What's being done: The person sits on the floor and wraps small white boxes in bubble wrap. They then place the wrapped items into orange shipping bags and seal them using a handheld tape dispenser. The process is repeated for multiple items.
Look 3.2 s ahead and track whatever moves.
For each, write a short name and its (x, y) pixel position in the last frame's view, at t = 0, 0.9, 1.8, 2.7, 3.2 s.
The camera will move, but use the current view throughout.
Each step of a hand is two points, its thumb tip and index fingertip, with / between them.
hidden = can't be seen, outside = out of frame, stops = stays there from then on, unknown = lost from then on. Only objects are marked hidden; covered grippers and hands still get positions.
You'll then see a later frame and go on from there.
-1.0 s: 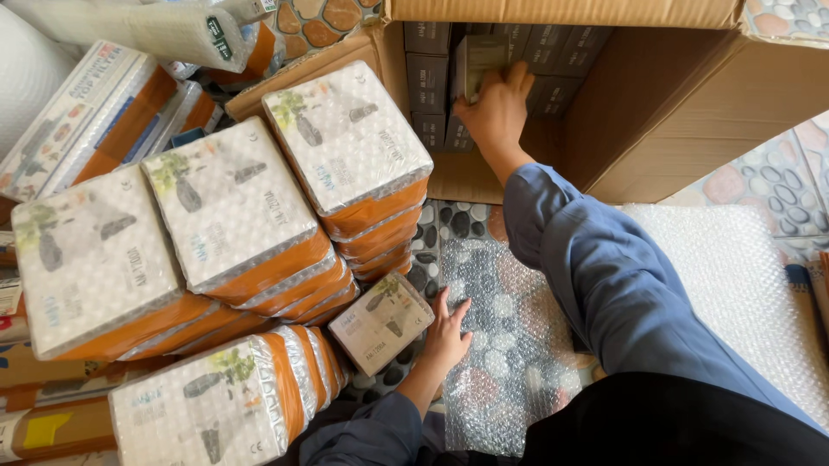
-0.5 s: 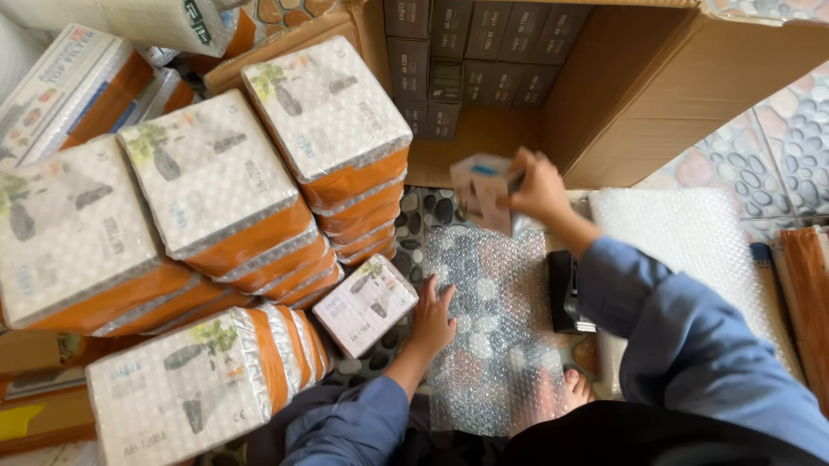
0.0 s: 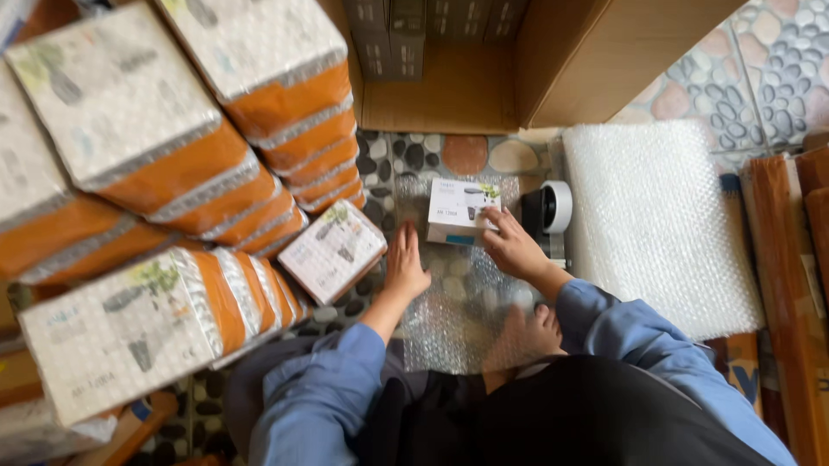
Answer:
clear bubble wrap sheet: (466, 274) (466, 274) (466, 274) (471, 265) (482, 266)
left hand: (430, 272)/(410, 220) (446, 248)/(424, 218) (446, 269)/(416, 228) (478, 344)/(468, 348) (456, 245)/(459, 253)
right hand: (484, 246)/(487, 238) (480, 236)/(492, 211) (473, 313)/(484, 270) (507, 364)/(497, 339) (494, 240)/(496, 241)

